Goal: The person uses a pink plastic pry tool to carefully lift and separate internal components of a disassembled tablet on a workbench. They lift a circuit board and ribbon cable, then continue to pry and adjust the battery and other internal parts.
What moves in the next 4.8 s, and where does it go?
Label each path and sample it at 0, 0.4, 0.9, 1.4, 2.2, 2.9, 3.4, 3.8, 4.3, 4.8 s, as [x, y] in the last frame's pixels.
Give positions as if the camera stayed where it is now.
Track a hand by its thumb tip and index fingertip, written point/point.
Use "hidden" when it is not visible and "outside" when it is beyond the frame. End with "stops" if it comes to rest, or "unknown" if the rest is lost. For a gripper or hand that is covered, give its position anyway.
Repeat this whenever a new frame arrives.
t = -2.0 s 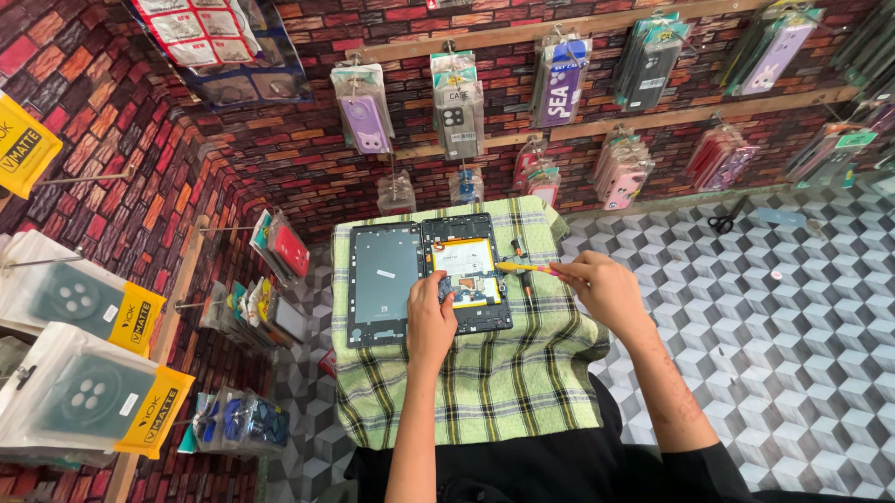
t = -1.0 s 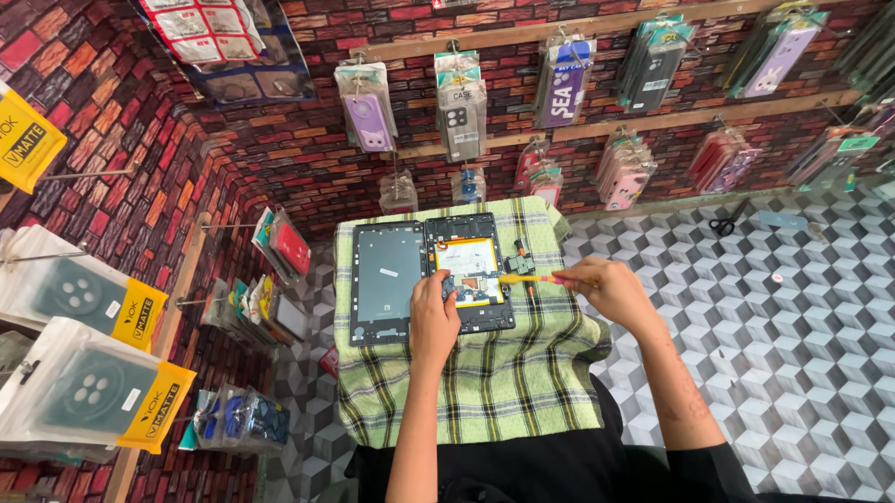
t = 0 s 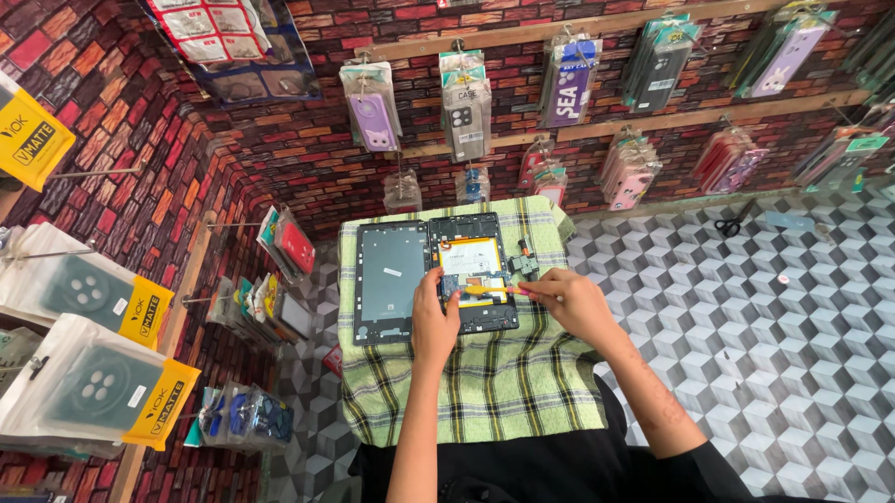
yellow and pink toothbrush: [505, 289] [498, 277] [510, 282] [504, 297] [484, 283] [489, 301] [478, 284] [478, 291] [481, 297] [497, 291]
left hand: [455, 290]/[440, 269] [451, 294]/[441, 271] [451, 293]/[441, 271] [450, 292]/[442, 272] [451, 292]/[438, 272] [451, 293]/[437, 272] [453, 293]/[436, 272] [457, 302]/[437, 268] [447, 294]/[442, 272] [438, 285]/[438, 274]
right hand: [535, 297]/[520, 283] [525, 290]/[512, 276] [534, 296]/[525, 282] [529, 305]/[520, 292] [510, 295]/[494, 284] [512, 314]/[498, 302] [499, 295]/[489, 285] [501, 302]/[492, 291] [508, 305]/[497, 295] [522, 303]/[512, 290]

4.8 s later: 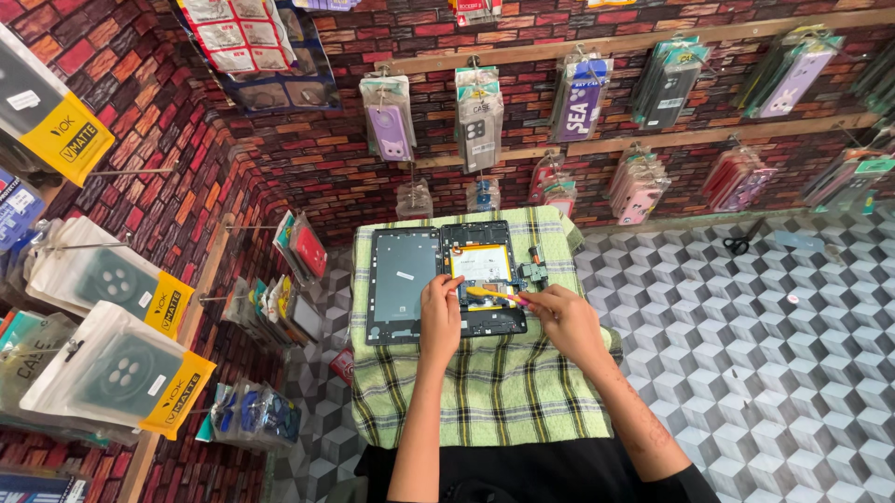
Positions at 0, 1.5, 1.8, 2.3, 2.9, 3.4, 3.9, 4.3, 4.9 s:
yellow and pink toothbrush: [509, 296] [507, 299] [516, 290] [528, 296] [549, 296] [583, 275] [578, 279] [560, 290] [552, 290]
left hand: [451, 289]/[452, 278] [460, 300]/[445, 270] [460, 301]/[446, 271] [461, 299]/[444, 269] [463, 302]/[440, 270] [455, 300]/[450, 280] [484, 309]/[477, 294] [474, 300]/[474, 285] [477, 308]/[486, 306]
right hand: [533, 308]/[523, 296] [530, 305]/[523, 295] [538, 296]/[530, 287] [555, 309]/[542, 294] [572, 307]/[562, 292] [595, 290]/[592, 276] [591, 292]/[588, 279] [581, 301]/[575, 288] [582, 301]/[566, 287]

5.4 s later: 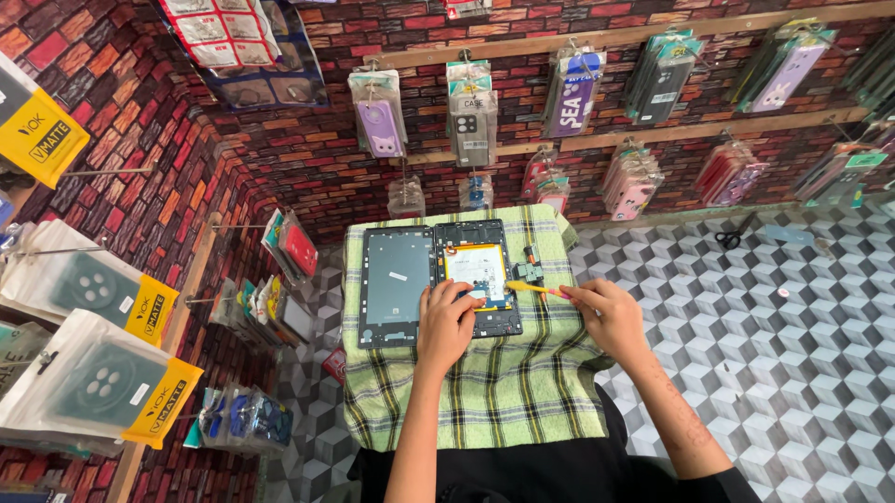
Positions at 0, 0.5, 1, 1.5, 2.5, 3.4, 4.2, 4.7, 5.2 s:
yellow and pink toothbrush: [550, 291] [551, 292] [546, 297] [541, 308] [523, 296] [526, 282] [523, 282] [527, 283] [531, 282]
left hand: [471, 307]/[480, 306] [473, 308]/[480, 307] [473, 308]/[480, 306] [472, 308]/[478, 307] [471, 310]/[470, 308] [469, 307]/[451, 282] [472, 303]/[453, 286] [473, 306]/[458, 285] [476, 304]/[450, 279]
right hand: [576, 302]/[564, 288] [581, 305]/[564, 289] [576, 309]/[559, 295] [565, 314]/[554, 302] [555, 305]/[536, 291] [557, 295]/[540, 280] [553, 299]/[534, 281] [555, 298]/[539, 282] [559, 297]/[545, 282]

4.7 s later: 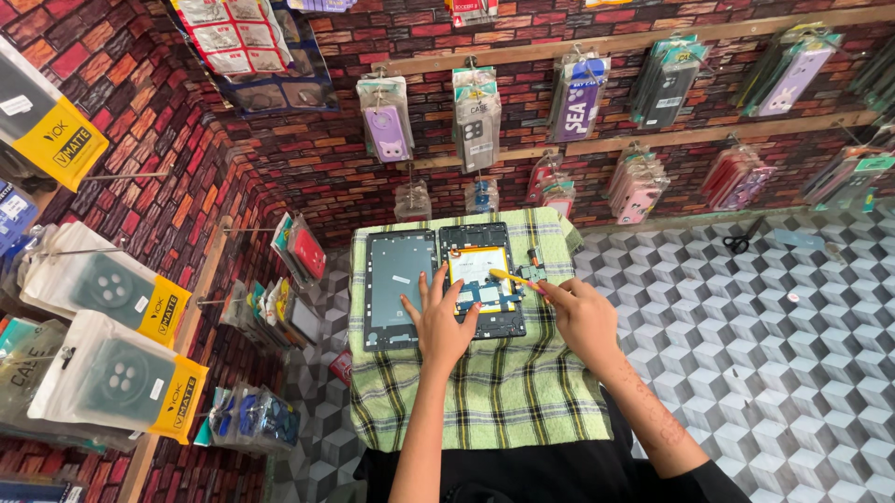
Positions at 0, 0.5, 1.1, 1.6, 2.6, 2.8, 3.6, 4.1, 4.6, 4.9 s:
yellow and pink toothbrush: [530, 284] [534, 283] [554, 277] [514, 298] [513, 289] [504, 296] [506, 289] [504, 310] [532, 297] [509, 300]
left hand: [478, 307]/[463, 286] [480, 305]/[454, 280] [476, 309]/[458, 289] [476, 310]/[462, 292] [477, 310]/[463, 292] [477, 309]/[462, 291] [478, 310]/[464, 290] [451, 294]/[465, 289] [464, 303]/[466, 291] [462, 309]/[464, 290]
right hand: [557, 299]/[542, 283] [562, 297]/[547, 283] [580, 289]/[569, 274] [541, 309]/[527, 295] [539, 302]/[525, 287] [528, 306]/[515, 295] [534, 300]/[519, 287] [532, 316]/[511, 302] [554, 302]/[543, 290] [536, 304]/[519, 293]

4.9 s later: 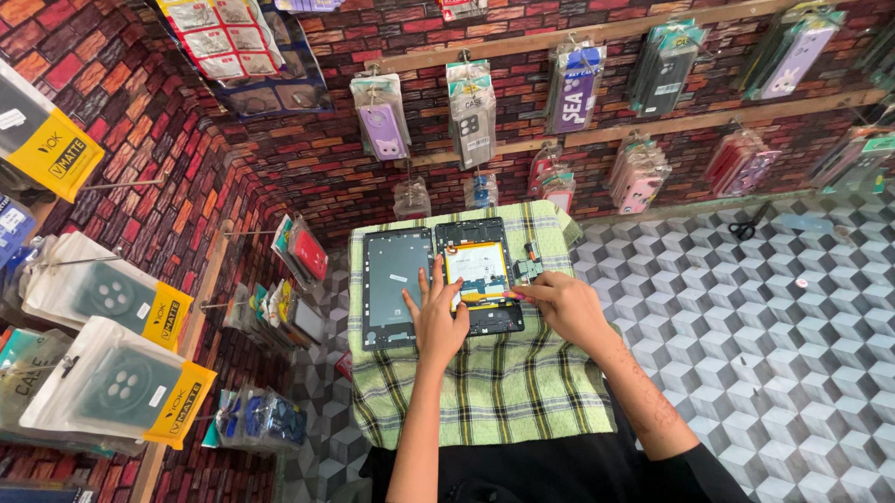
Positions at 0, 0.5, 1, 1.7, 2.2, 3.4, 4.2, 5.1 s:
yellow and pink toothbrush: [506, 295] [509, 294] [520, 301] [523, 302] [538, 289] [514, 343] [525, 294] [544, 280]
blue circuit board: [485, 289] [488, 294] [492, 301] [495, 302] [495, 303] [489, 301] [450, 284] [396, 294]
small gray metal cover plate: [529, 268] [529, 268] [529, 268] [529, 268] [529, 268] [529, 268] [529, 268] [515, 282]
left hand: [461, 305]/[462, 286] [462, 306]/[464, 287] [465, 303]/[465, 286] [471, 300]/[473, 286] [471, 300]/[473, 287] [467, 298]/[470, 286] [450, 292]/[452, 286] [390, 308]/[373, 295]
right hand: [533, 298]/[516, 288] [537, 296]/[521, 286] [547, 305]/[531, 294] [554, 306]/[536, 296] [562, 296]/[549, 286] [530, 334]/[516, 293] [548, 306]/[540, 263] [544, 289]/[541, 267]

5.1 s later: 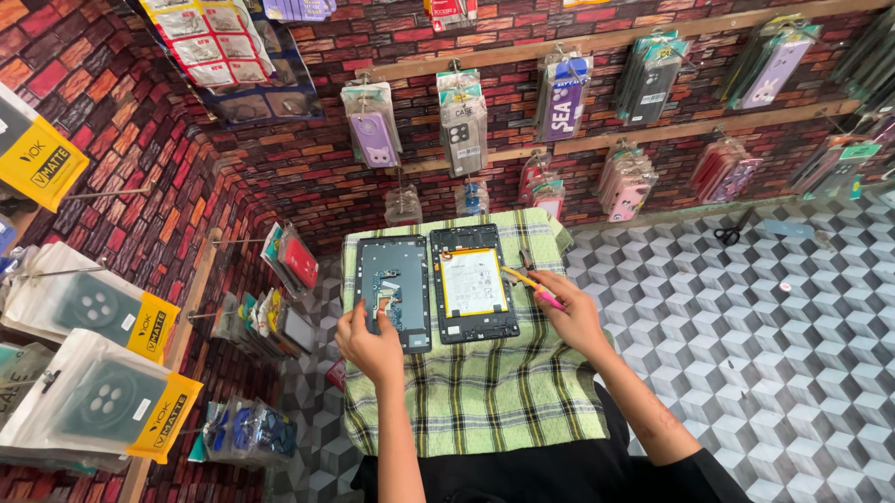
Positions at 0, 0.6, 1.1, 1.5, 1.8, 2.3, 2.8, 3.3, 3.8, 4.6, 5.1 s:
yellow and pink toothbrush: [536, 286] [526, 301] [535, 282] [523, 284] [514, 292] [515, 291] [526, 279] [514, 296] [518, 298] [515, 299] [519, 288]
small gray metal cover plate: [507, 289] [498, 296] [493, 288] [482, 292] [481, 292] [470, 284] [470, 284] [468, 290] [468, 290] [473, 288] [477, 291]
left hand: [381, 314]/[364, 302] [457, 302]/[445, 288] [484, 292]/[481, 288] [467, 286]/[476, 278] [469, 287]/[475, 278] [467, 289]/[465, 270] [479, 295]/[459, 279] [474, 302]/[462, 280] [474, 302]/[462, 281] [473, 301]/[468, 275] [470, 297]/[473, 279]
right hand: [535, 294]/[532, 273] [517, 310]/[515, 293] [527, 299]/[521, 286] [541, 297]/[530, 275] [540, 305]/[521, 285] [532, 301]/[526, 283] [539, 289]/[539, 275] [528, 304]/[523, 292] [531, 304]/[528, 293] [532, 306]/[526, 293] [536, 295]/[533, 284]

